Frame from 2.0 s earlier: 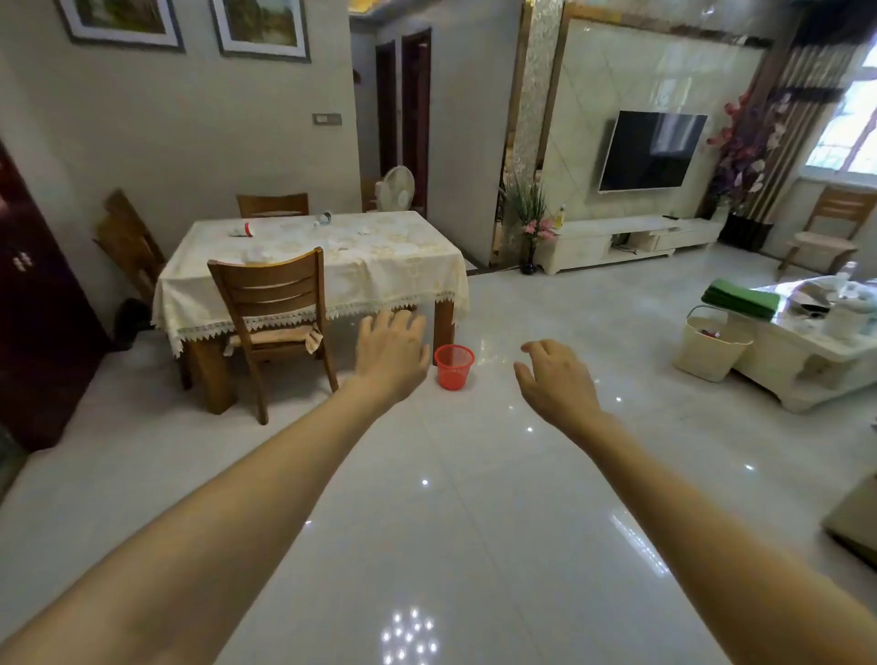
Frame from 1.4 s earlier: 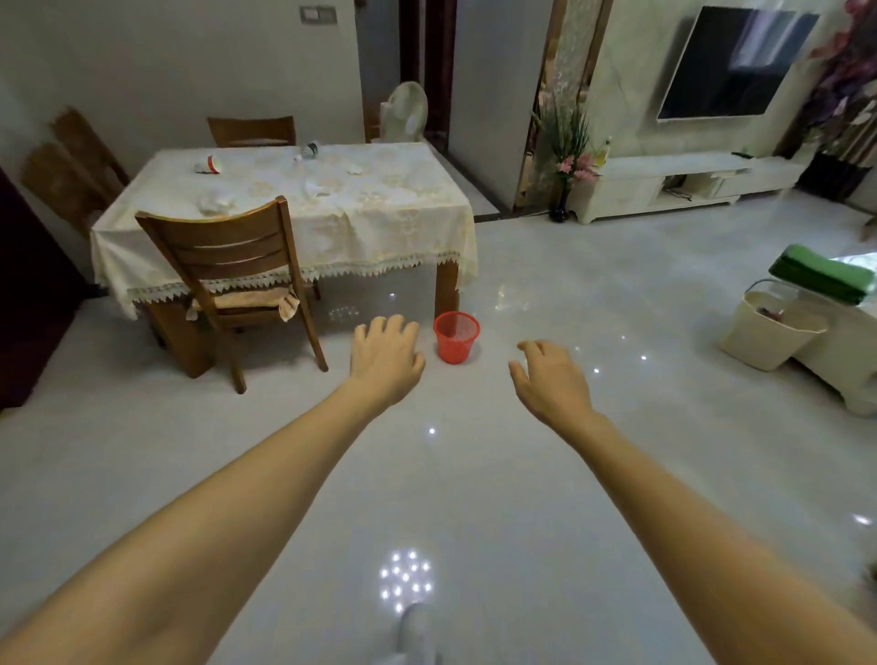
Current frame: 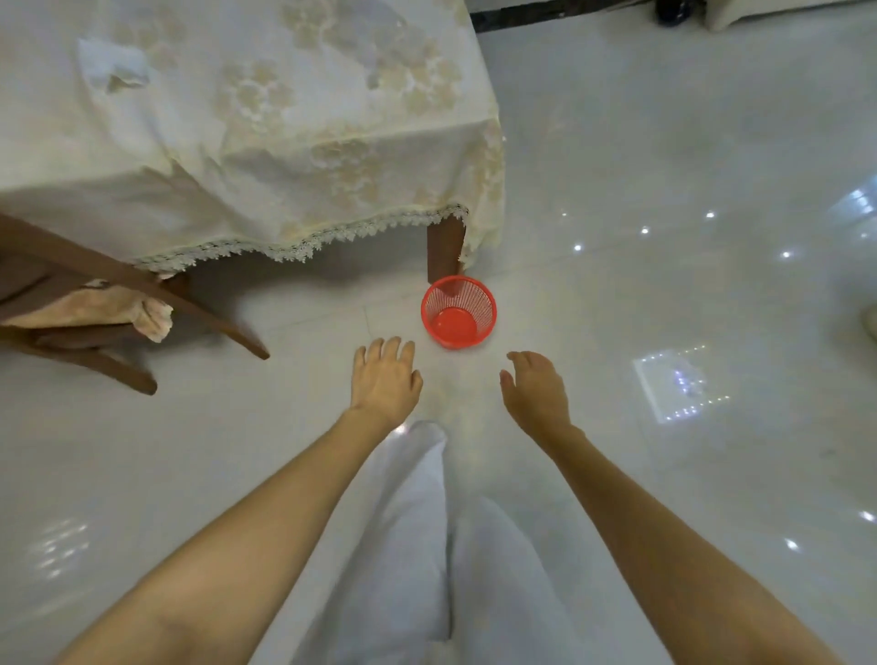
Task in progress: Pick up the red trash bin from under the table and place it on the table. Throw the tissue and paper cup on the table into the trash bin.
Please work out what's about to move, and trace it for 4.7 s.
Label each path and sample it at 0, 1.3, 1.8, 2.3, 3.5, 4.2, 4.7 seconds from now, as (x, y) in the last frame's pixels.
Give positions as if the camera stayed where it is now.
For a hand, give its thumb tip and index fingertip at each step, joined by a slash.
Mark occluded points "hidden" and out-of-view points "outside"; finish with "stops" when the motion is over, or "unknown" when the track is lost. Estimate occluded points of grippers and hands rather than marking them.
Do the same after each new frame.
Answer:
red plastic mesh trash bin: (458, 313) (456, 313) (476, 262) (482, 116) outside outside outside
folded white tissue: (114, 64) (114, 64) (114, 64) (114, 64) hidden (133, 83) outside
left hand: (414, 369)/(406, 342) (429, 312)/(427, 297) (432, 259)/(426, 227) (406, 134)/(372, 64) outside outside outside
right hand: (506, 373)/(513, 355) (482, 315)/(484, 308) (531, 255)/(526, 237) (596, 84)/(585, 55) outside (107, 80)/(118, 68) outside

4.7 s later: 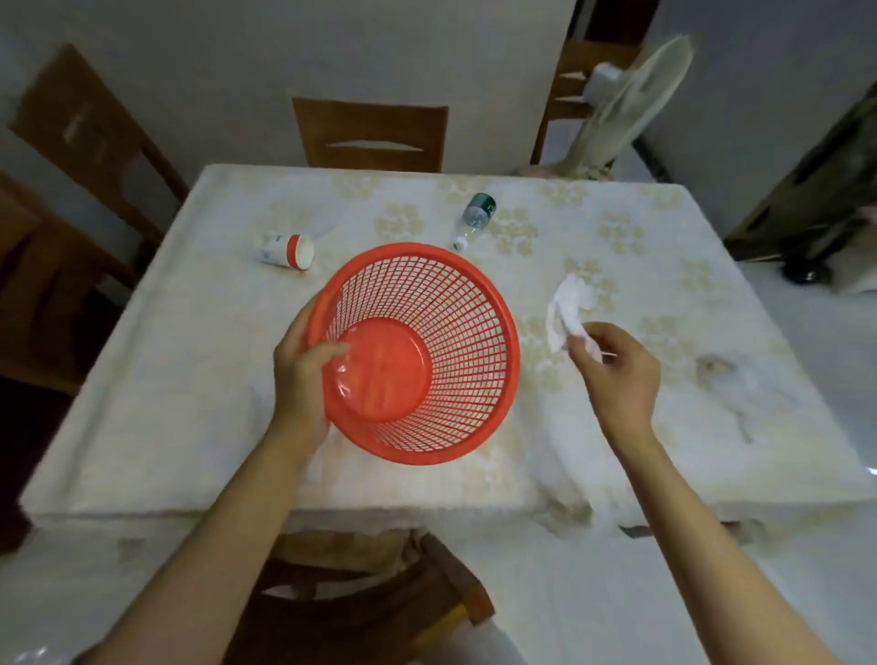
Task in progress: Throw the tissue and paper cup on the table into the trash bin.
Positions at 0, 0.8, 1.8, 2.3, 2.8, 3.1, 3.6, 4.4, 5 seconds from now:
red plastic mesh trash bin: (412, 354) (142, 439) outside (63, 403) outside outside (44, 230) (22, 248) outside
folded white tissue: (567, 315) (148, 515) outside outside outside outside outside hidden hidden
clear plastic bag with scraps: hidden hidden (285, 422) (186, 325) (36, 356) (42, 331) (83, 280) (77, 303) (11, 488)
white paper cup with red rim: (286, 250) (286, 250) (286, 250) (286, 250) (286, 250) (286, 250) (280, 251) (160, 192) (29, 414)
left hand: (349, 351)/(340, 296) (44, 465)/(0, 402) outside (1, 391)/outside outside outside outside outside outside
right hand: (576, 338)/(576, 331) (334, 373)/(345, 337) (276, 424)/(290, 420) (146, 340)/(146, 332) outside (8, 268)/(39, 254) (257, 266)/(269, 230) (86, 206)/(126, 162) outside

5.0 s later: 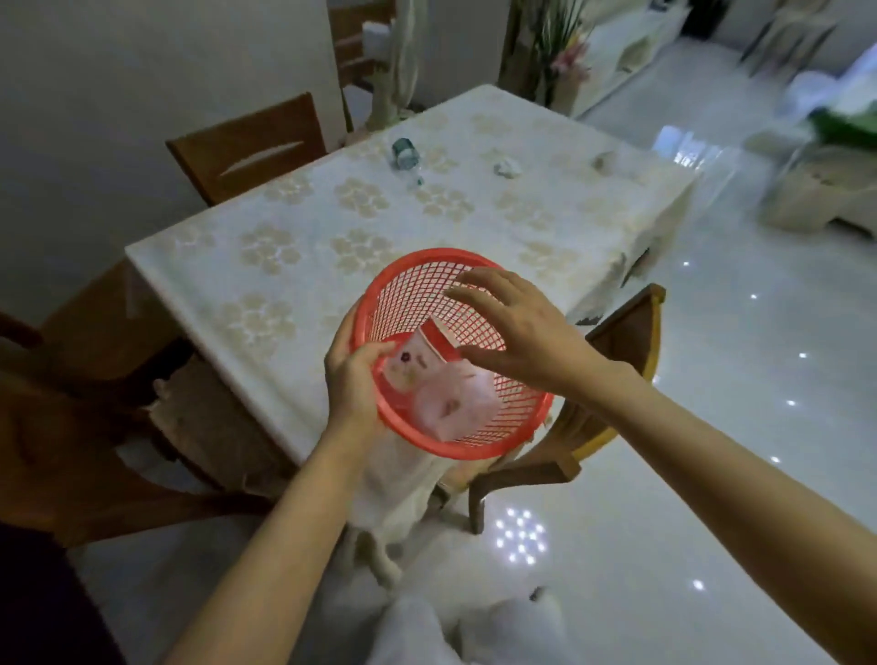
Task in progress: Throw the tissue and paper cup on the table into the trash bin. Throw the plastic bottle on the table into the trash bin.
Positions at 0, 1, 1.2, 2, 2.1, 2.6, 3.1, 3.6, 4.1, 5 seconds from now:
red plastic mesh trash bin: (449, 352) (667, 191) (651, 175) (622, 136) (620, 135) (615, 122) (560, 151) (500, 156) (505, 137) (442, 163)
clear plastic bag with scraps: (454, 400) (675, 221) (659, 199) (637, 150) (636, 148) (630, 136) (579, 162) (520, 166) (522, 150) (466, 168)
white paper cup with red rim: (417, 357) (640, 212) (627, 190) (613, 147) (613, 145) (607, 136) hidden hidden hidden hidden
thin translucent plastic bag: (617, 166) (617, 166) (617, 166) (596, 177) (599, 174) (606, 102) (533, 162) (472, 170) (475, 155) (417, 177)
crumpled white tissue: (507, 167) (507, 167) (507, 167) (507, 167) (507, 167) (507, 167) (507, 167) (507, 169) (524, 85) (465, 179)
left hand: (392, 352)/(382, 302) (640, 192)/(619, 163) (628, 176)/(608, 151) (613, 141)/(592, 124) (611, 140)/(592, 122) (606, 127)/(583, 112) (562, 158)/(533, 149) (492, 165)/(464, 155) (495, 146)/(464, 139) (440, 169)/(404, 170)
right hand: (457, 346)/(452, 292) (743, 207)/(740, 200) (706, 172)/(707, 159) (620, 155)/(612, 148) (624, 143)/(616, 140) (642, 60)/(634, 57) (558, 103)/(544, 92) (511, 172)/(504, 166) (525, 91)/(519, 78) (440, 163)/(410, 149)

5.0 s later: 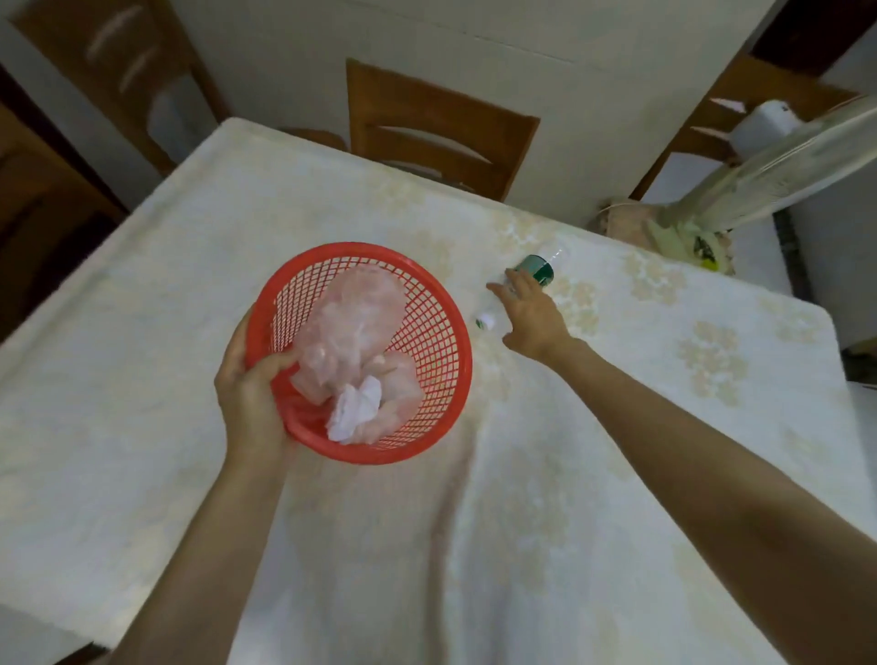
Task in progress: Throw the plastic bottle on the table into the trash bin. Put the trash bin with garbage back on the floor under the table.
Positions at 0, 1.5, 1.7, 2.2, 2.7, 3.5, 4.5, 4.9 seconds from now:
red plastic mesh trash bin: (359, 352) outside outside outside outside outside outside outside
clear plastic bag with scraps: (392, 395) outside outside outside outside outside outside outside
thin translucent plastic bag: (349, 326) (764, 652) outside outside outside outside outside outside
crumpled white tissue: (354, 409) outside outside outside outside outside outside outside
clear plastic bottle with green label: (528, 277) (759, 604) outside outside outside outside outside outside
left hand: (299, 361)/(274, 304) outside/(710, 617) outside outside outside unknown
right hand: (510, 336)/(494, 283) outside outside outside outside outside outside outside

